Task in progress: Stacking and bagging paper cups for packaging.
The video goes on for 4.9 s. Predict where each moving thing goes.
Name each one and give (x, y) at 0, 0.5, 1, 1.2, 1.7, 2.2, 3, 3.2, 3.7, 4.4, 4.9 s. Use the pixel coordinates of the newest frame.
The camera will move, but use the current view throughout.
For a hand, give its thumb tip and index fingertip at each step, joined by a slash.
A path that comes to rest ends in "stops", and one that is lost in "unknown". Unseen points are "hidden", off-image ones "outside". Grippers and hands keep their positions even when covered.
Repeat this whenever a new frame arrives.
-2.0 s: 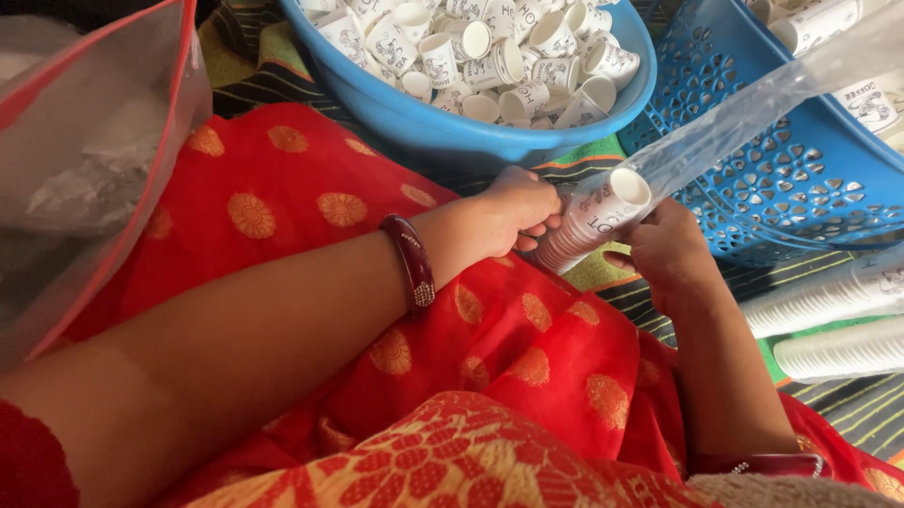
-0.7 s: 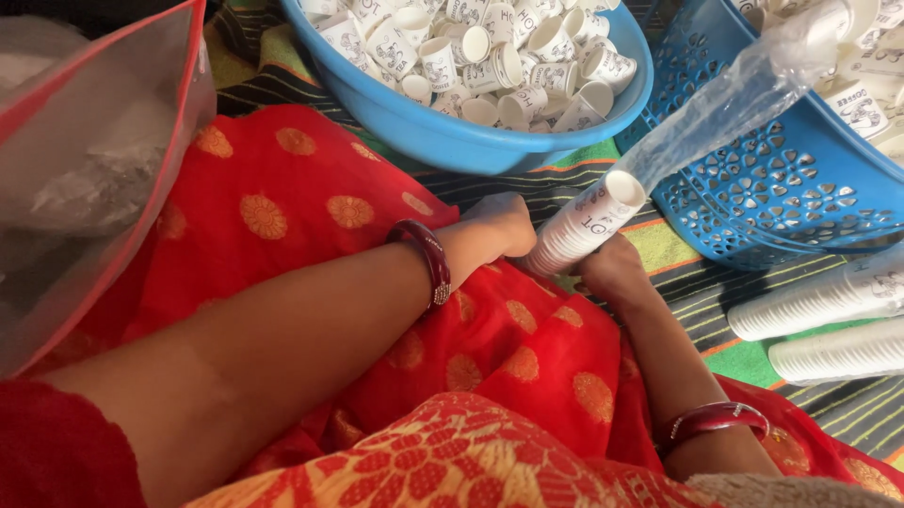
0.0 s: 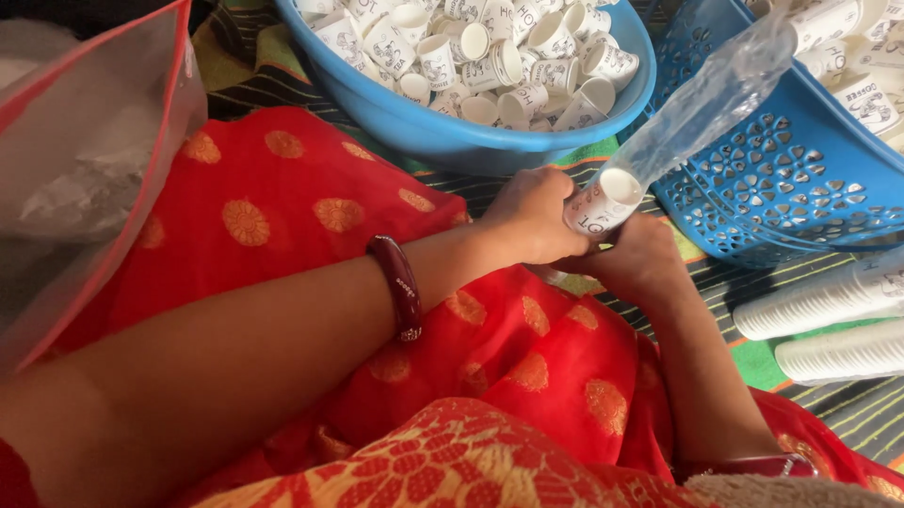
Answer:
stack of paper cups in clear plastic sleeve: (599, 212) (600, 214) (599, 207) (597, 216) (607, 203) (609, 205) (584, 217) (574, 195) (587, 165) (645, 223) (609, 225)
left hand: (591, 246)/(569, 214) (594, 262)/(568, 189) (595, 250)/(575, 219) (579, 263)/(556, 218) (612, 230)/(591, 170) (645, 239)/(610, 119) (576, 269)/(560, 232) (590, 237)/(584, 213) (602, 160)/(614, 175) (669, 187)/(635, 135) (630, 176)/(636, 164)
right hand: (562, 267)/(586, 234) (572, 279)/(575, 236) (560, 272)/(569, 237) (556, 281)/(557, 238) (571, 247)/(574, 208) (565, 255)/(588, 180) (540, 277)/(543, 248) (551, 272)/(548, 242) (705, 177)/(694, 178) (718, 142)/(720, 148) (662, 148)/(709, 117)

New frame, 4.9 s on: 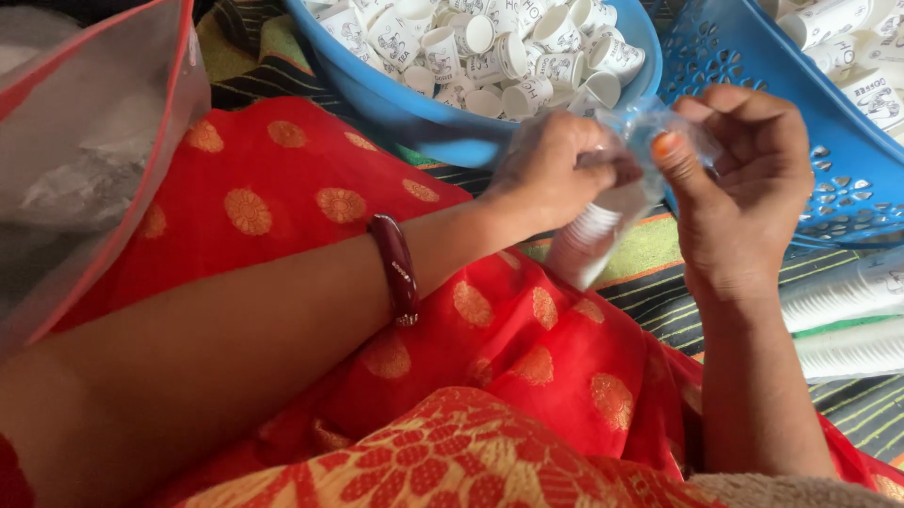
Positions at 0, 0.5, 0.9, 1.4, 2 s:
stack of paper cups in clear plastic sleeve: (605, 219) (602, 205) (600, 191) (598, 203) (592, 204)
left hand: (626, 171)/(632, 159) (632, 164)/(626, 83) (598, 212)/(603, 153) (583, 235)/(586, 178) (588, 219)/(599, 164)
right hand: (656, 141)/(702, 110) (640, 159)/(663, 153) (626, 169)/(663, 153) (621, 158)/(629, 170) (654, 147)/(619, 164)

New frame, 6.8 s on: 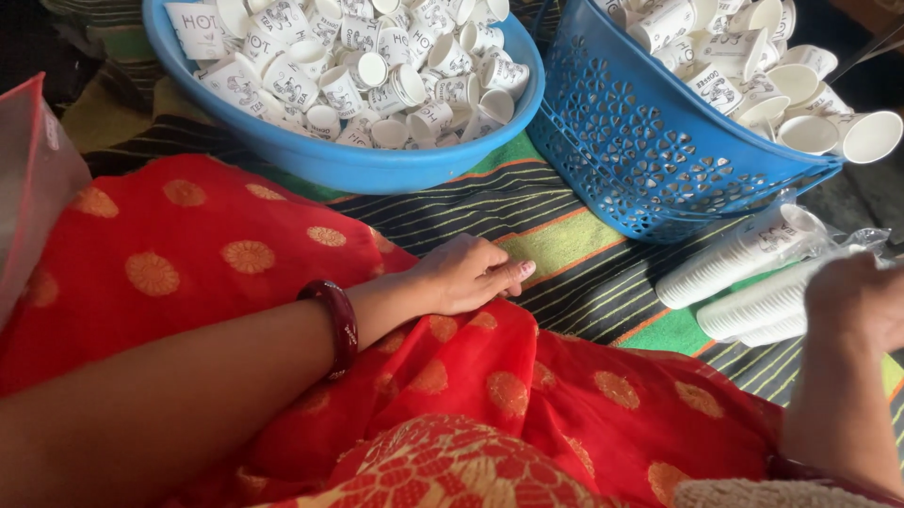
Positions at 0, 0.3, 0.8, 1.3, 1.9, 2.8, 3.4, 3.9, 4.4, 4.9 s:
stack of paper cups in clear plastic sleeve: (770, 299) (749, 292) stops
left hand: (529, 267)/(511, 292) (530, 274)/(503, 289) (522, 289)/(511, 285) (451, 94)/(452, 86) (424, 112)/(431, 99) (410, 109)/(423, 100) (445, 91)/(451, 83) (548, 161)/(567, 145) (431, 66)/(408, 18) (388, 123)/(391, 58)
right hand: (862, 257)/(889, 273) (652, 191)/(690, 155) (560, 208)/(573, 186) (561, 206)/(574, 184) (552, 204)/(561, 183) (540, 206)/(553, 186) (516, 199)/(532, 178) (495, 183)/(550, 138) (510, 187)/(542, 172) (496, 186)/(531, 168)

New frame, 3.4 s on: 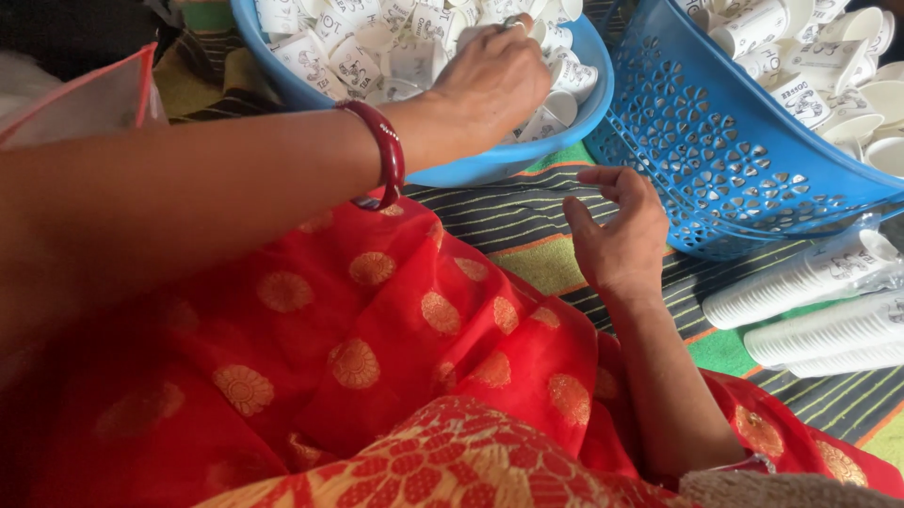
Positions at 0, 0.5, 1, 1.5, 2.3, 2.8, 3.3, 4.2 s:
short stack of printed paper cups: hidden (607, 182) (600, 194) (589, 190) (583, 194) (595, 197) (592, 196) (604, 205)
white printed paper cup: hidden hidden hidden hidden hidden (476, 37) (505, 73) (574, 157)
left hand: (507, 87)/(514, 78) (614, 166)/(638, 150) (494, 60)/(476, 10) (442, 116)/(452, 50) (486, 96)/(452, 9) (458, 44)/(478, 13) unknown
right hand: (570, 203)/(589, 182) (552, 183)/(614, 143) (565, 189)/(600, 177) (552, 187)/(588, 172) (545, 196)/(587, 175) (612, 167)/(591, 172) (615, 165)/(591, 175) (641, 172)/(594, 164)

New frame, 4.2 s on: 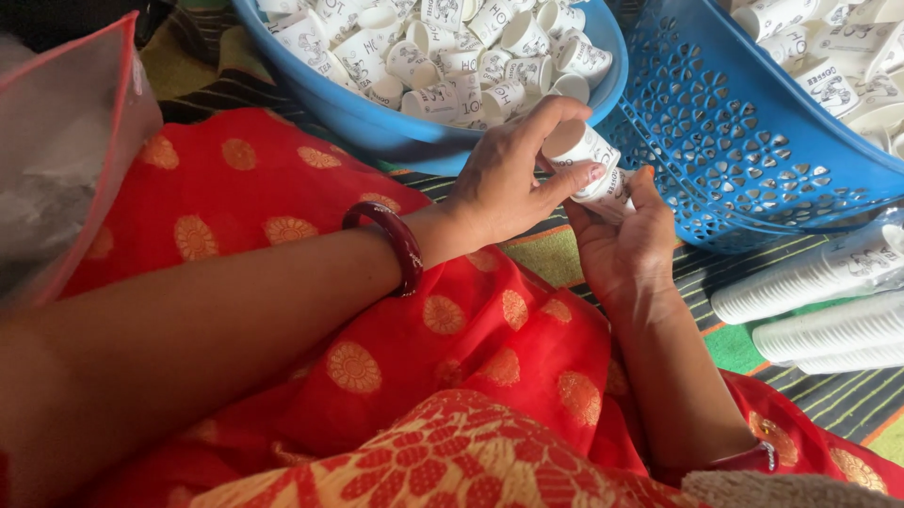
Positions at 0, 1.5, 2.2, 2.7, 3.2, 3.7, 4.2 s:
short stack of printed paper cups: (610, 198) (607, 192) (614, 172) (610, 168) (614, 170) (634, 169) (629, 173)
white printed paper cup: hidden hidden hidden hidden (532, 64) (575, 118) (590, 126)
left hand: (599, 168)/(585, 110) (598, 158)/(597, 115) (472, 126)/(455, 85) (474, 128)/(451, 79) (554, 89)/(536, 46) (591, 162)/(579, 97) (603, 159)/(594, 101)
right hand: (650, 163)/(600, 155) (636, 150)/(602, 150) (633, 152)/(615, 153) (625, 155)/(614, 153) (634, 151)/(620, 152) (655, 142)/(628, 140) (651, 143)/(610, 141)

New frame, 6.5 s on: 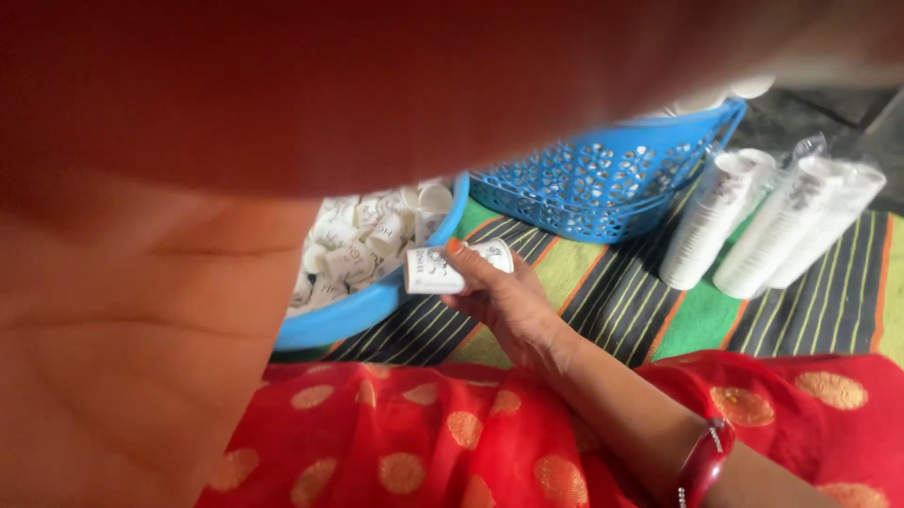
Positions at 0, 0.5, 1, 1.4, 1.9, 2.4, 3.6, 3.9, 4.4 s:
short stack of printed paper cups: (459, 267) (468, 258) (468, 250) (480, 246) (472, 245) (468, 248) (472, 251) (466, 251) (460, 249)
white printed paper cup: hidden hidden hidden hidden hidden (357, 215) (435, 247) stops
right hand: (456, 247)/(451, 256) (469, 240)/(461, 246) (469, 233)/(465, 234) (482, 228)/(476, 232) (473, 229)/(472, 232) (469, 230)/(467, 234) (468, 227)/(451, 229) (459, 235)/(448, 238) (456, 235)/(448, 234)

